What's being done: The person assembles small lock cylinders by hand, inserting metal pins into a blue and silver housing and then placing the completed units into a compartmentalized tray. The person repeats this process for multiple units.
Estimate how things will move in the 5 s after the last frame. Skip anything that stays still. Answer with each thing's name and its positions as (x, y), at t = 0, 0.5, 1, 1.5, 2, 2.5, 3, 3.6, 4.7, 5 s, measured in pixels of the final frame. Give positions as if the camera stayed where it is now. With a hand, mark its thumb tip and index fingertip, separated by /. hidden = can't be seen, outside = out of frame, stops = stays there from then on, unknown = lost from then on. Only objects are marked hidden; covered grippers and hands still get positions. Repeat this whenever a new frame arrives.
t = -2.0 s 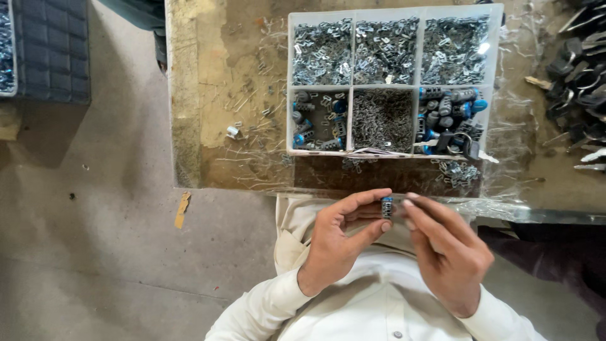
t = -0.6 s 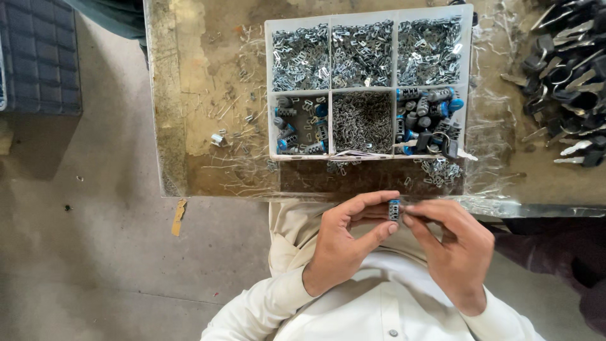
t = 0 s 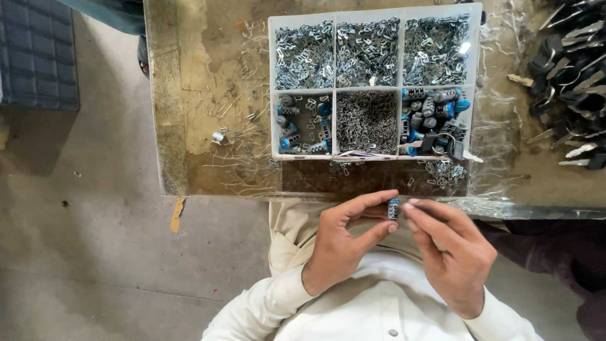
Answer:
blue and silver lock cylinder: (393, 209) (392, 208) (395, 211) (396, 211) (377, 217) (383, 218) (359, 251) hidden hidden hidden
black-headed keys on a ring: (443, 146) (443, 146) (443, 146) (443, 146) (443, 146) (434, 212) (395, 254) hidden hidden hidden
blue and silver lock cylinder: (325, 129) (325, 129) (325, 129) (325, 129) (325, 129) (325, 129) (325, 129) (316, 116) (367, 112) (367, 113)
left hand: (393, 228)/(393, 193) (393, 227)/(394, 193) (394, 231)/(395, 194) (388, 224)/(392, 193) (373, 228)/(373, 207) (378, 231)/(379, 210) (356, 212)/(345, 183) (314, 123)/(317, 114) (367, 132)/(360, 97) (366, 134)/(368, 96)
right hand: (413, 219)/(413, 202) (406, 215)/(411, 202) (408, 220)/(411, 207) (406, 219)/(410, 196) (434, 150)/(441, 134) (431, 208)/(426, 198) (374, 254)/(366, 236) (406, 193)/(396, 175) (384, 136)/(386, 111) (385, 136)/(386, 119)

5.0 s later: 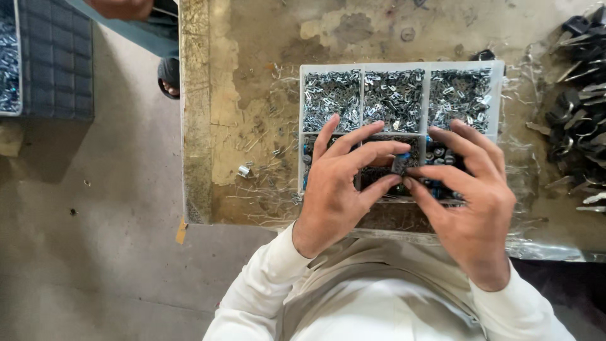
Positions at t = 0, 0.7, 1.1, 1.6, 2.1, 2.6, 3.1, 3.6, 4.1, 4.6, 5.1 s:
blue and silver lock cylinder: (401, 163) (405, 170) (406, 170) (406, 169) (409, 173) (409, 174) (404, 167) (410, 175) (407, 167) (404, 164) (410, 170)
left hand: (396, 180)/(403, 146) (402, 190)/(411, 154) (403, 192)/(409, 155) (400, 189)/(408, 154) (405, 194)/(413, 157) (404, 194)/(416, 161) (401, 188)/(408, 149) (407, 196)/(413, 159) (405, 186)/(411, 149) (403, 183)/(410, 145) (406, 191)/(414, 152)
right hand: (413, 181)/(417, 167) (412, 186)/(416, 169) (415, 184)/(419, 169) (423, 182)/(424, 168) (416, 183)/(423, 169) (418, 177)/(425, 166) (409, 178)/(417, 166) (413, 168)/(426, 163) (417, 166)/(423, 157) (417, 174)/(422, 161) (417, 172)/(424, 166)

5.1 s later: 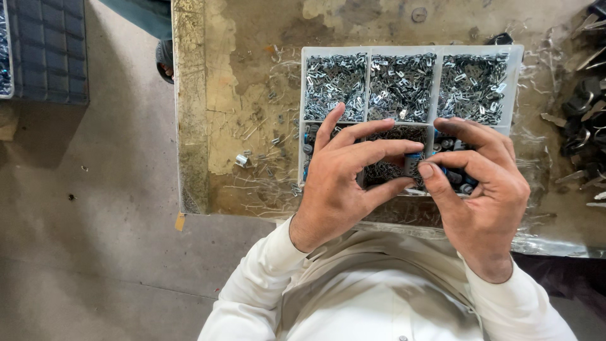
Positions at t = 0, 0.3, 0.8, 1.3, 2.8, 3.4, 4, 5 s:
blue and silver lock cylinder: (413, 164) (413, 165) (413, 163) (410, 158) (425, 270) (405, 261) (365, 237) (369, 233)
black-headed keys on a ring: hidden hidden hidden hidden (542, 186) (481, 201) (487, 205) (487, 205)
left hand: (408, 184)/(417, 144) (410, 184)/(420, 143) (413, 183)/(423, 141) (410, 174)/(421, 132) (424, 293)/(429, 253) (404, 282)/(406, 244) (368, 257)/(365, 221) (372, 253)/(369, 217)
right hand: (420, 164)/(428, 157) (418, 168)/(428, 157) (419, 166)/(428, 158) (427, 161)/(434, 156) (536, 186)/(535, 174) (492, 216)/(500, 205) (395, 233)/(389, 214) (389, 230)/(391, 208)

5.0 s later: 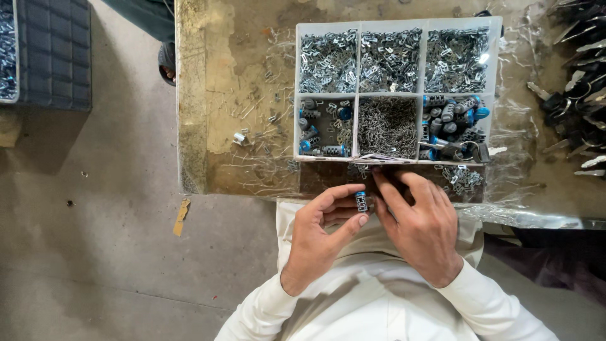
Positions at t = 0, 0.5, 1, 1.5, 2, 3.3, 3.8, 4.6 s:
blue and silver lock cylinder: (362, 202) (357, 198) (380, 208) (391, 214) (395, 219) (396, 219) (398, 220) (354, 202)
left hand: (365, 219)/(361, 187) (361, 215)/(358, 183) (383, 227)/(380, 193) (391, 234)/(394, 196) (395, 239)/(396, 202) (397, 237)/(399, 201) (396, 238)/(399, 202) (360, 219)/(353, 187)
right hand: (381, 201)/(381, 176) (379, 206)/(380, 186) (394, 213)/(403, 200) (399, 220)/(403, 208) (429, 216)/(434, 203) (406, 224)/(412, 212) (407, 224)/(413, 214) (381, 206)/(382, 191)

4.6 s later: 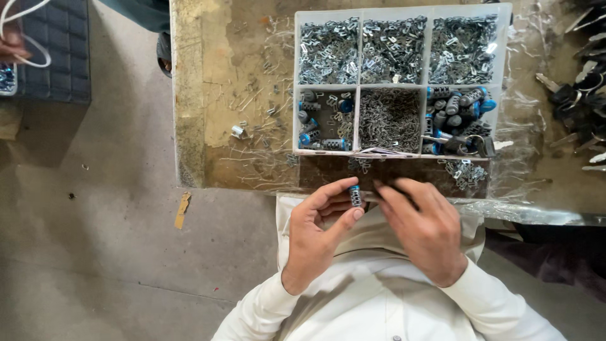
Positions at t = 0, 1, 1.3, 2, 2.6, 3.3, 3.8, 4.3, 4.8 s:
blue and silver lock cylinder: (355, 196) (396, 211) (394, 212) (405, 218) (412, 219) stops
left hand: (361, 213)/(355, 181) (394, 230)/(397, 192) (396, 231)/(396, 196) (405, 236)/(405, 201) (410, 239)/(414, 203) stops
right hand: (383, 200)/(384, 185) (405, 216)/(407, 203) (452, 213)/(455, 193) (454, 210)/(461, 194) (422, 229)/(428, 216) (445, 212)/(454, 194) (424, 231)/(427, 220) (431, 230)/(432, 214) (440, 224)/(445, 214)

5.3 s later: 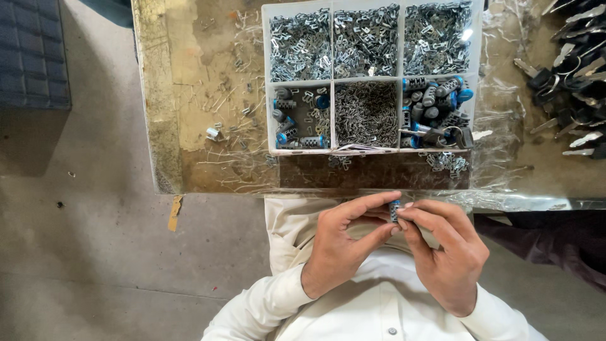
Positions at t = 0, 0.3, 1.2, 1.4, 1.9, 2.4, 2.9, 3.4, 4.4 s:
blue and silver lock cylinder: (395, 211) (397, 208) (379, 205) (385, 206) (381, 210) hidden hidden hidden hidden
black-headed keys on a ring: (448, 137) (448, 137) (446, 213) (430, 206) (411, 212) (386, 240) hidden hidden hidden
blue and silver lock cylinder: (286, 136) (286, 136) (286, 136) (286, 136) (286, 136) (284, 129) (283, 121) (377, 196) (364, 101)
left hand: (394, 231)/(394, 193) (388, 224)/(394, 191) (374, 215)/(376, 195) (378, 218)/(382, 197) (371, 221)/(378, 203) (301, 150)/(292, 127) (283, 112)/(291, 106) (361, 199)/(365, 179) (361, 118)/(361, 80)
right hand: (405, 219)/(409, 206) (406, 216)/(410, 193) (460, 197)/(451, 187) (431, 200)/(425, 187) (395, 213)/(390, 192) (368, 253)/(355, 235) (398, 203)/(392, 175) (389, 200)/(395, 176) (375, 125)/(373, 99)

